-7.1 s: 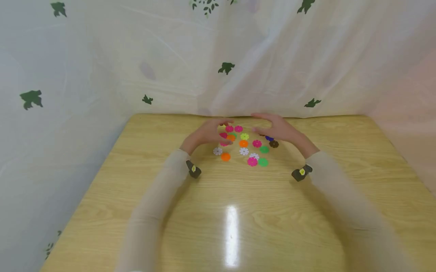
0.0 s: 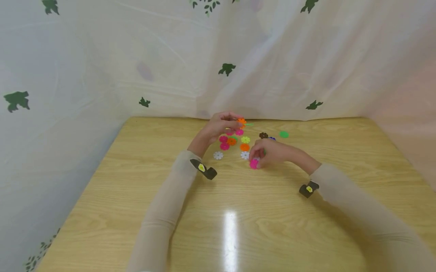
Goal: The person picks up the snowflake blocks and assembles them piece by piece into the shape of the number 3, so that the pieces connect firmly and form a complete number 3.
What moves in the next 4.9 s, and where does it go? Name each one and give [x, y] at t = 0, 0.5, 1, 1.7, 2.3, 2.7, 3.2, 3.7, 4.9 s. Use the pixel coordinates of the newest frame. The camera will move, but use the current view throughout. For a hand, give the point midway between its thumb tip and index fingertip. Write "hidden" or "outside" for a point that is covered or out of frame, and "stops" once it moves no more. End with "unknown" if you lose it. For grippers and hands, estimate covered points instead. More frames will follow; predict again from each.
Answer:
pink snowflake block: [254, 164] [257, 152] [258, 125] [255, 122] stops
right hand: [254, 164] [257, 151] [258, 124] [258, 119] [258, 119] [258, 119] stops

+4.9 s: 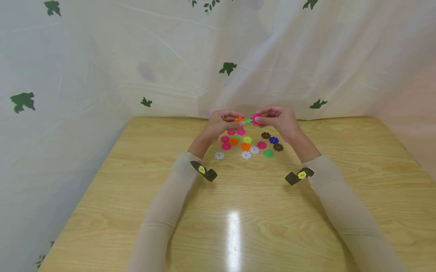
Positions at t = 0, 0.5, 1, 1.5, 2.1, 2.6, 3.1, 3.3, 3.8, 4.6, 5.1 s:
orange snowflake block: [240, 121] [240, 121] [238, 134] [236, 135] stops
green snowflake block: [248, 120] [248, 121] [245, 128] [242, 128] hidden hidden hidden hidden hidden hidden hidden
pink snowflake block: [255, 119] [255, 120] [251, 123] [247, 122] [244, 120] stops
green snowflake block: [268, 153] [268, 153] [268, 153] [268, 153] [268, 153] [267, 153] [267, 153] [268, 153] [268, 153] [257, 122] [254, 119]
right hand: [256, 116] [255, 117] [252, 121] [261, 125] [269, 149] [267, 153] [269, 155] [268, 154] [268, 154] [257, 120] [257, 119]

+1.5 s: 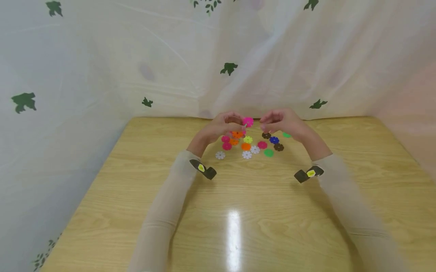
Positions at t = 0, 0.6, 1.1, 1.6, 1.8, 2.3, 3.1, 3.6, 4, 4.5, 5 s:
green snowflake block: [269, 153] [269, 153] [267, 153] [268, 153] [269, 153] [268, 152] [258, 122] [255, 119] [253, 119] stops
right hand: [261, 124] [270, 149] [268, 153] [269, 155] [269, 154] [269, 154] [258, 120] [258, 119] [256, 120] stops

